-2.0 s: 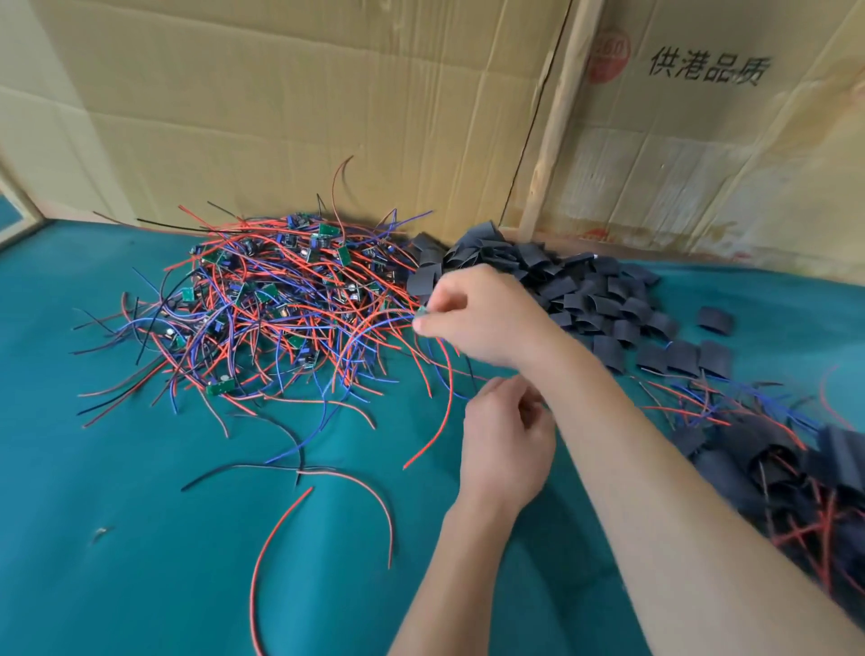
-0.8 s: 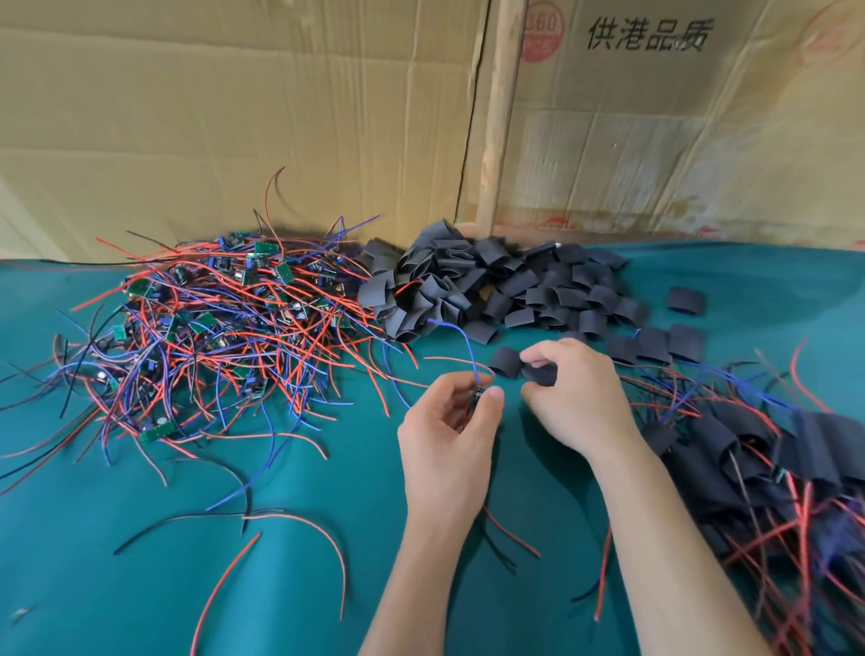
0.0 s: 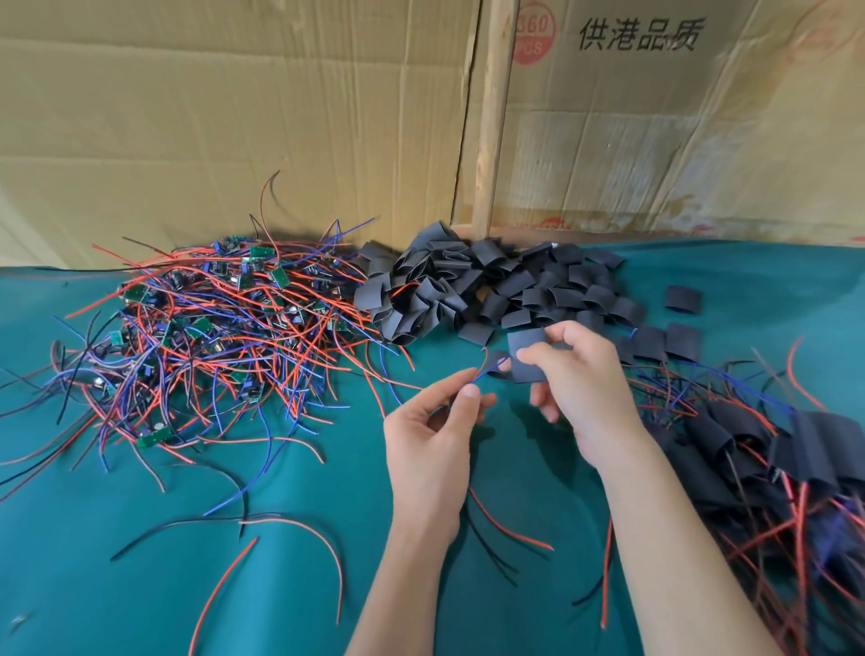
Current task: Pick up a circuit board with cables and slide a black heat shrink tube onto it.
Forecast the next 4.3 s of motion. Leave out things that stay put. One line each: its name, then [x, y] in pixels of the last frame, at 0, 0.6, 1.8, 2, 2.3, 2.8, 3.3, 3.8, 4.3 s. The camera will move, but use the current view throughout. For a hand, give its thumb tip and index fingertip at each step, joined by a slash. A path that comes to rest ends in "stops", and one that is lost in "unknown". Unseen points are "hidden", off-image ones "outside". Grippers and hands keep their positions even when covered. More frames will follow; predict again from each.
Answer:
circuit board with cables: [450, 410] [477, 427] [456, 416] [455, 418] [469, 423] [480, 426] [481, 426] [476, 421] [457, 417]
black heat shrink tube: [528, 354] [515, 359] [488, 378] [479, 379] [565, 323] [559, 327] [559, 315] [515, 349] [457, 387]
left hand: [469, 387]/[480, 375] [503, 390]/[513, 390] [456, 388]/[477, 400] [454, 391]/[464, 417] [483, 413]/[479, 432] [493, 415]/[489, 432] [497, 417]/[494, 434] [492, 416]/[505, 410] [471, 417]/[441, 345]
right hand: [525, 354]/[530, 352] [514, 366]/[511, 350] [479, 382]/[461, 337] [477, 387]/[462, 353] [559, 319]/[558, 314] [560, 311]/[558, 323] [560, 300]/[558, 314] [505, 338]/[511, 341] [439, 405]/[448, 384]

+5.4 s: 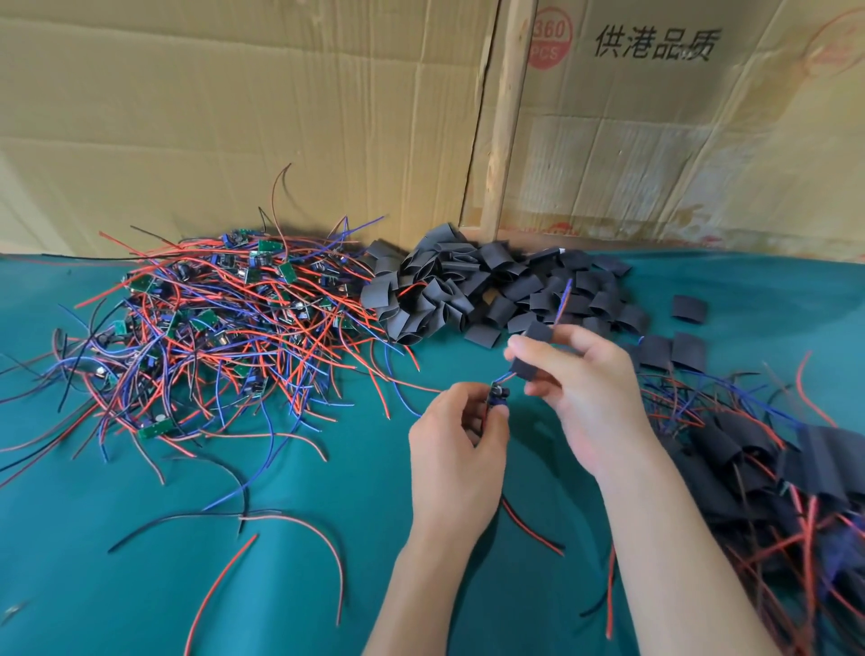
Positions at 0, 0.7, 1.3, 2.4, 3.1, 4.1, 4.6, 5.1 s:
circuit board with cables: [497, 394] [492, 390] [484, 386] [652, 432] [602, 384] hidden hidden hidden
black heat shrink tube: [531, 350] [516, 356] [505, 358] [652, 432] [602, 384] hidden hidden hidden
circuit board with cables: hidden hidden hidden hidden hidden [259, 383] [251, 385] [420, 329]
left hand: [500, 404]/[502, 403] [487, 399]/[502, 401] [475, 394]/[492, 413] [512, 403]/[518, 435] [546, 428]/[559, 442] unknown
right hand: [513, 344]/[523, 341] [496, 357]/[488, 330] [503, 363]/[498, 342] [645, 438]/[618, 409] [604, 376]/[569, 367] [272, 398]/[260, 393] [254, 393]/[257, 370] [428, 336]/[417, 323]

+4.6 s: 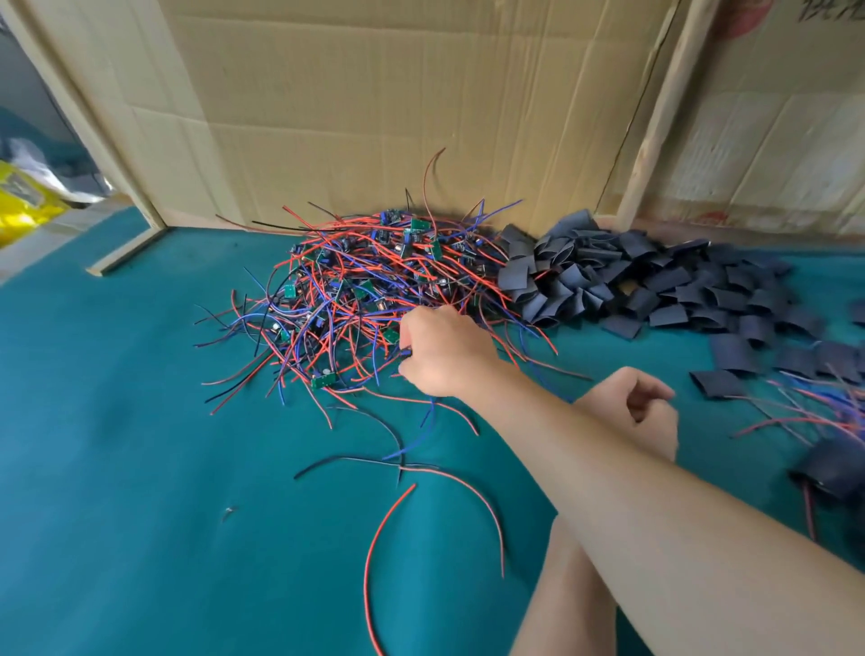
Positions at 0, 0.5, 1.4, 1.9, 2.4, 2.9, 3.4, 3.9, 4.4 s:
circuit board with cables: [403, 352] [644, 300] [631, 403] [622, 422] [617, 425] [622, 431] [636, 434] [641, 431] [650, 436]
black heat shrink tube: [622, 326] [622, 326] [638, 327] [658, 386] [657, 398] [660, 395] [648, 361] [752, 311] [776, 300]
right hand: [407, 360]/[408, 339] [660, 306]/[634, 295] [617, 337]/[628, 320] [634, 390]/[644, 392] [629, 431]/[632, 411] [639, 426]/[638, 413] [644, 380]/[667, 378] [745, 320]/[782, 305] [768, 297]/[801, 288]

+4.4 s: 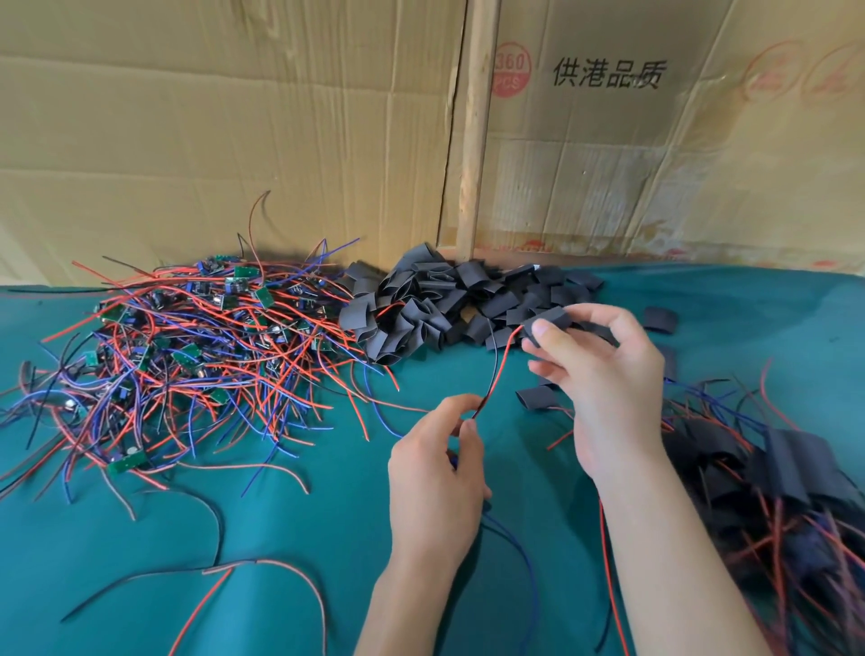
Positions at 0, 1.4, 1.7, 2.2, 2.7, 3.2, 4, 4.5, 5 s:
circuit board with cables: [462, 467] [465, 467] [446, 443] [461, 423] [468, 410] [467, 407] [586, 403] hidden hidden
black heat shrink tube: [546, 326] [545, 353] [479, 388] [495, 392] [485, 394] [490, 392] [586, 403] hidden hidden
left hand: [467, 423]/[488, 410] [477, 434]/[497, 414] [476, 418]/[468, 413] [472, 435]/[460, 401] [465, 420]/[458, 399] [462, 421]/[458, 410] [496, 416]/[489, 420] [463, 434]/[476, 431] [408, 420]/[418, 421]
right hand: [539, 324]/[564, 314] [534, 357]/[549, 336] [475, 399]/[481, 374] [492, 403]/[494, 385] [480, 405]/[485, 382] [483, 410]/[488, 381] [583, 391]/[567, 369] [474, 390]/[459, 366] [343, 371]/[357, 379]

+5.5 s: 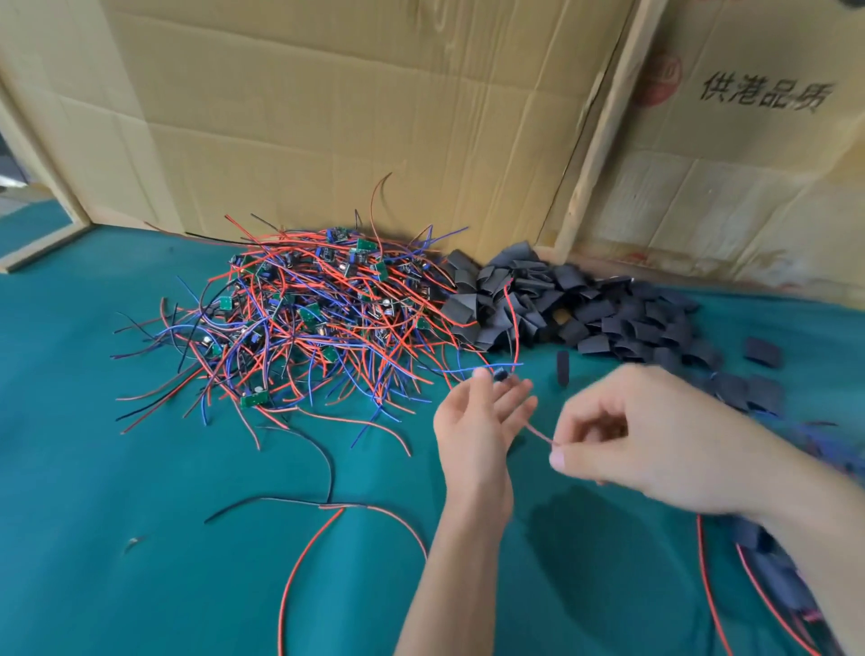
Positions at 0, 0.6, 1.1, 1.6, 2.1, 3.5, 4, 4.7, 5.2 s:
circuit board with cables: [499, 375] [536, 394] [529, 410] [523, 414] [517, 419] [541, 426] [541, 429] [542, 427] [545, 420]
black heat shrink tube: hidden hidden [559, 356] [562, 362] [571, 404] [622, 342] [609, 348] [556, 411] [551, 408]
left hand: [483, 372]/[505, 379] [533, 407]/[545, 388] [536, 385]/[557, 404] [544, 385]/[553, 410] [523, 393]/[548, 385] [559, 409]/[587, 397] [565, 417]/[592, 406] [565, 432]/[575, 394] [579, 407]/[584, 408]
right hand: [550, 462]/[569, 475] [542, 380]/[535, 378] [539, 366]/[548, 343] [560, 358]/[561, 357] [556, 404]/[560, 398] [637, 332]/[638, 346] [623, 334]/[623, 349] [555, 413]/[550, 378] [560, 381]/[563, 389]

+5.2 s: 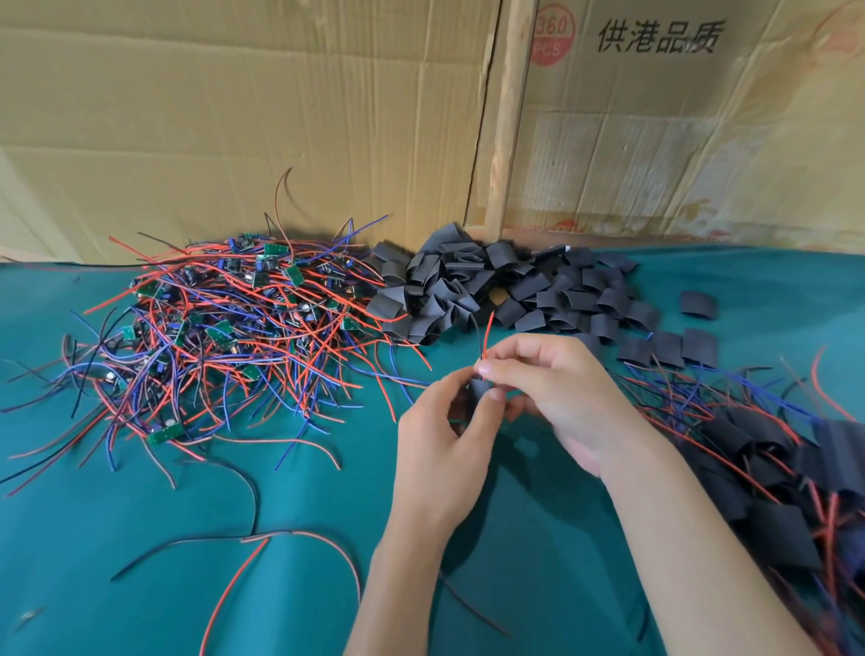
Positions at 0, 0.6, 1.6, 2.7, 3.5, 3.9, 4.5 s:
circuit board with cables: [466, 413] [469, 410] [475, 377] [482, 372] [473, 366] [519, 369] hidden
black heat shrink tube: [472, 399] [470, 400] [498, 367] [510, 345] [480, 358] [525, 361] hidden
left hand: [499, 394]/[504, 394] [493, 393]/[496, 381] [476, 391]/[489, 366] [486, 391]/[493, 374] [476, 384]/[468, 380] [508, 388]/[500, 409] [472, 403]/[484, 406]
right hand: [480, 369]/[482, 378] [498, 330]/[497, 338] [502, 383]/[501, 345] [509, 360]/[503, 343] [479, 355]/[475, 353] [516, 375]/[507, 354] [454, 343]/[458, 351]

